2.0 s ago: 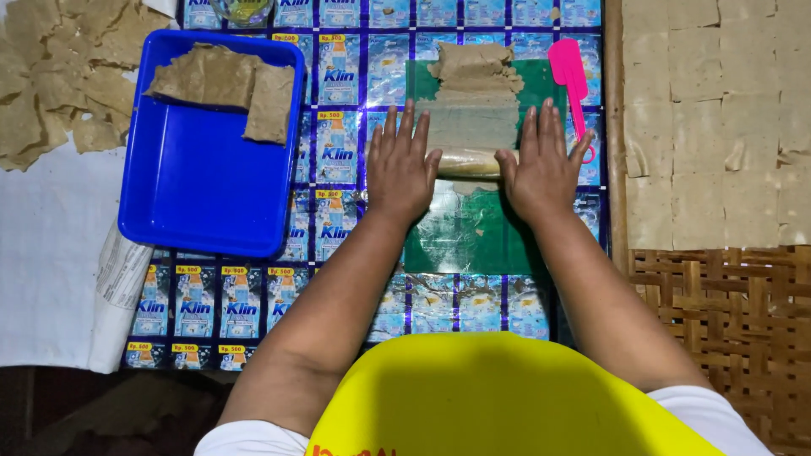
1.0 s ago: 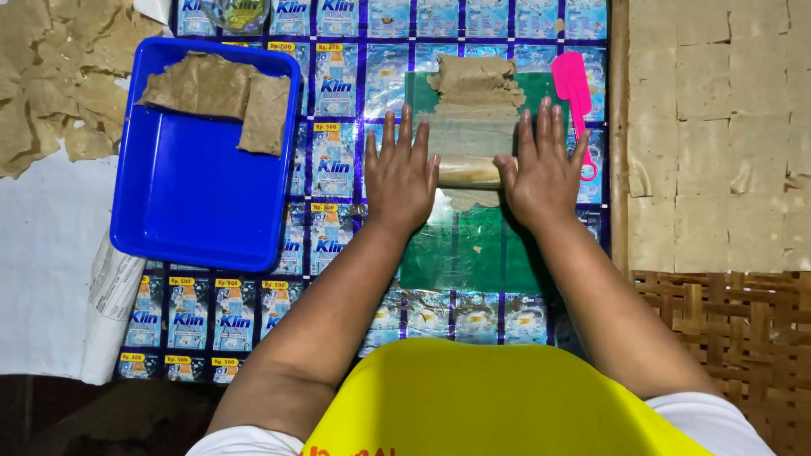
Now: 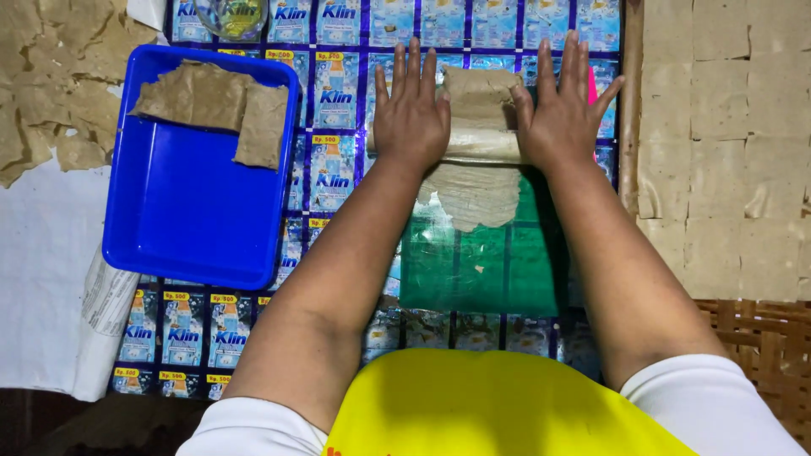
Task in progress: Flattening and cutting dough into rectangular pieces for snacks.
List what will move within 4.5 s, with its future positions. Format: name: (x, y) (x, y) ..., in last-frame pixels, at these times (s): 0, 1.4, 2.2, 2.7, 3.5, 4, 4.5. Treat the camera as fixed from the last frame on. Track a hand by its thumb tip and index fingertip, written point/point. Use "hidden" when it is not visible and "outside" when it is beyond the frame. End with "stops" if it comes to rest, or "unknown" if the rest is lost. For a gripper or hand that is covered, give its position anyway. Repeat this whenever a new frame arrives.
wooden rolling pin: (471, 144) (374, 129) (366, 140) (364, 139) (363, 142) (364, 145) (362, 148)
pink plastic spatula: (592, 86) (582, 95) (548, 146) (498, 145) (524, 176) (544, 230) (504, 230)
main lump of tan dough: (478, 120) (448, 187) stops
left hand: (447, 95)/(432, 49) (389, 201)/(344, 168) (381, 225)/(388, 200) stops
right hand: (516, 90)/(545, 42) (597, 115)/(600, 102) (557, 150)/(559, 144) (503, 150)/(509, 143) (527, 183)/(535, 177) (546, 232)/(555, 227) (510, 234)/(514, 227)

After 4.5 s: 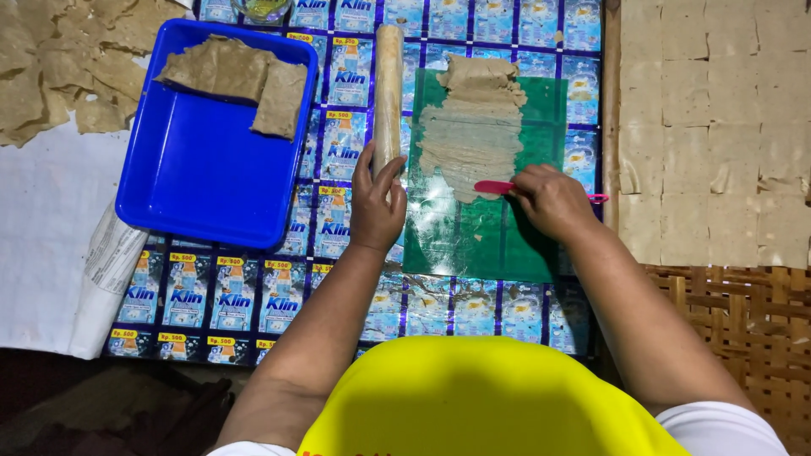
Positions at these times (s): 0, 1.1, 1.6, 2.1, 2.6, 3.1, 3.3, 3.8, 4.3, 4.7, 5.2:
pink plastic spatula: (509, 189) (555, 177) (529, 111) (545, 118) (490, 113) (486, 112) (496, 111) (550, 172) (513, 219) (513, 204) (517, 159)
right hand: (513, 195)/(517, 189) (557, 185)/(549, 166) (540, 112)/(527, 103) (547, 123)/(555, 122) (490, 118)/(501, 114) (489, 116)/(497, 110) (500, 117)/(506, 109) (545, 174)/(560, 178) (509, 228)/(524, 226) (509, 215)/(524, 212) (512, 174)/(526, 172)

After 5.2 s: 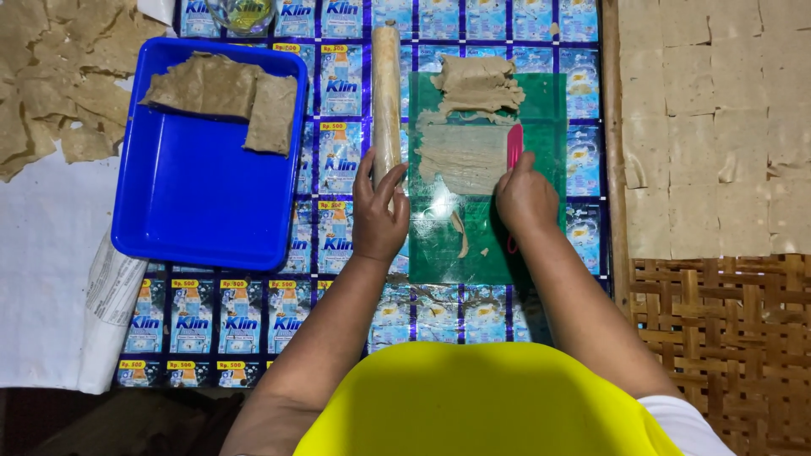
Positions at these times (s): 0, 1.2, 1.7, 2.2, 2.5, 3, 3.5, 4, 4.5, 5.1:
pink plastic spatula: (514, 155) (471, 205) (473, 164) (515, 160) (546, 229) (543, 136) (532, 113) (547, 159) (542, 81) (564, 190)
right hand: (510, 170)/(525, 167) (467, 221)/(484, 217) (471, 183)/(483, 178) (520, 175)/(528, 167) (551, 248)/(539, 223) (549, 151)/(536, 132) (539, 126)/(546, 124) (551, 168)/(556, 165) (555, 120)/(556, 73) (582, 211)/(566, 187)

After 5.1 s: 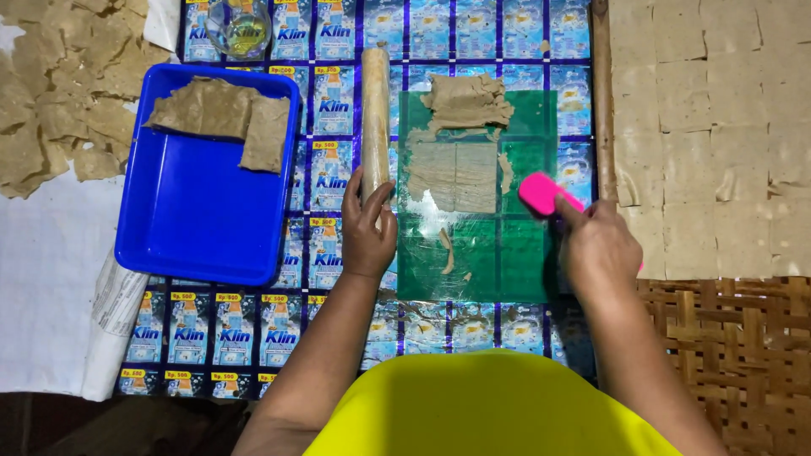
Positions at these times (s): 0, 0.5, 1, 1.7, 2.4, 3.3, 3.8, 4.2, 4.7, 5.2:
pink plastic spatula: (558, 203) (521, 154) (527, 134) (530, 163) (557, 147) (512, 179) (489, 205) (531, 183) (544, 191) (544, 191)
rectangular dough piece: (476, 177) (476, 177) (476, 177) (476, 177) (476, 177) (477, 173) (443, 184) (436, 208) (501, 237) (620, 273)
left hand: (386, 208)/(393, 184) (386, 209)/(393, 185) (385, 208)/(392, 185) (388, 206)/(395, 182) (386, 203)/(395, 178) (435, 180)/(439, 161) (411, 167)/(445, 166) (386, 187)/(426, 185) (466, 218)/(482, 207) (561, 234)/(582, 242)
right hand: (576, 224)/(561, 199) (536, 160)/(537, 157) (543, 146)/(542, 141) (537, 167)/(549, 164) (569, 150)/(578, 149) (519, 182)/(530, 180) (505, 229)/(500, 214) (532, 204)/(544, 187) (571, 212)/(527, 220) (693, 270)/(651, 259)

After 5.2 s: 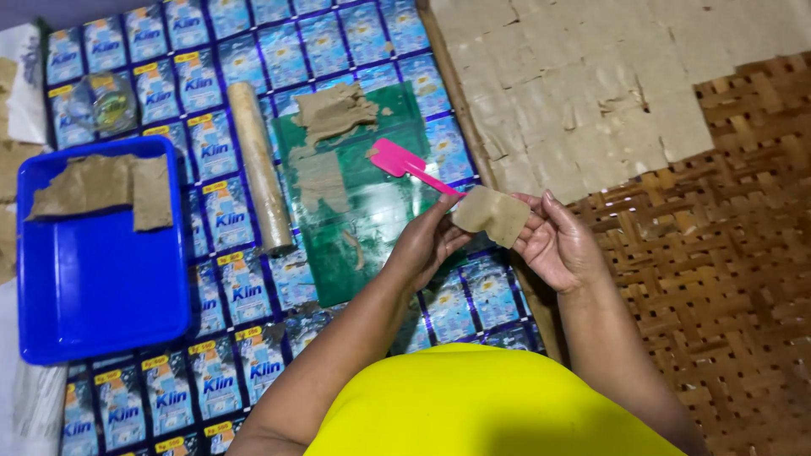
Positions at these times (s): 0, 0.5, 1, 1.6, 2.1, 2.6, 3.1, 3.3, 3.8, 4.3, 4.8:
pink plastic spatula: (413, 168) (413, 168) (413, 168) (413, 168) (413, 168) (425, 157) (412, 195) (368, 201) (389, 126) (349, 196) (389, 121)
rectangular dough piece: (492, 214) (714, 115) (720, 92) (727, 107) (711, 119) (711, 119) hidden hidden hidden hidden hidden
ragged thin dough offcut: (321, 181) (321, 181) (321, 181) (321, 181) (321, 181) (321, 181) (321, 181) (321, 181) (377, 108) (319, 197) (372, 106)
left hand: (441, 199)/(465, 202) (448, 238)/(444, 208) (450, 235)/(445, 206) (451, 235)/(447, 206) (451, 236)/(445, 207) (406, 213)/(402, 191) (314, 229)/(313, 205) (312, 229)/(313, 205) (310, 231)/(308, 205) (308, 229)/(300, 199) (312, 225)/(300, 197)
right hand: (550, 195)/(517, 197) (758, 104)/(738, 95) (744, 111)/(755, 97) (752, 128)/(761, 116) (767, 136)/(783, 128) (444, 182)/(438, 162) (429, 200)/(420, 189) (386, 204)/(375, 194) (404, 125)/(406, 133) (368, 208)/(355, 192) (405, 119)/(423, 129)

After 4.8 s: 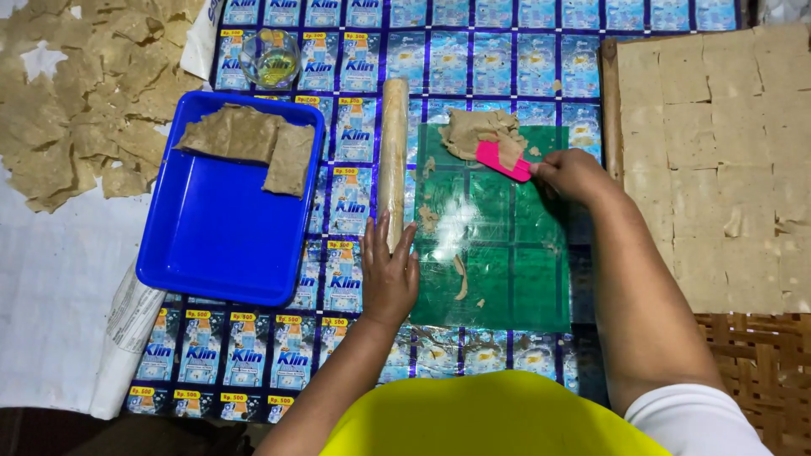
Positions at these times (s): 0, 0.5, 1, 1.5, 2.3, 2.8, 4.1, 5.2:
wooden rolling pin: (393, 162) (393, 162) (393, 162) (393, 162) (393, 162) (430, 168) (492, 183) (496, 170)
pink plastic spatula: (517, 167) (503, 153) (582, 142) (549, 140) (575, 243) stops
main lump of tan dough: (482, 132) (482, 132) (499, 132) (500, 139) (516, 168) (501, 168) (492, 162) (494, 152)
left hand: (414, 255)/(413, 224) (498, 188)/(513, 150) (480, 126)/(487, 106) (479, 150)/(482, 134) (501, 195)/(509, 149) (400, 220)/(393, 177) (458, 162)/(450, 149) (457, 141)/(447, 151)
right hand: (533, 169)/(546, 184) (511, 156)/(523, 176) (586, 159)/(591, 170) (566, 151)/(563, 143) (579, 280)/(583, 247) (575, 190)/(579, 168) (530, 164)/(535, 164) (535, 139)/(542, 151)

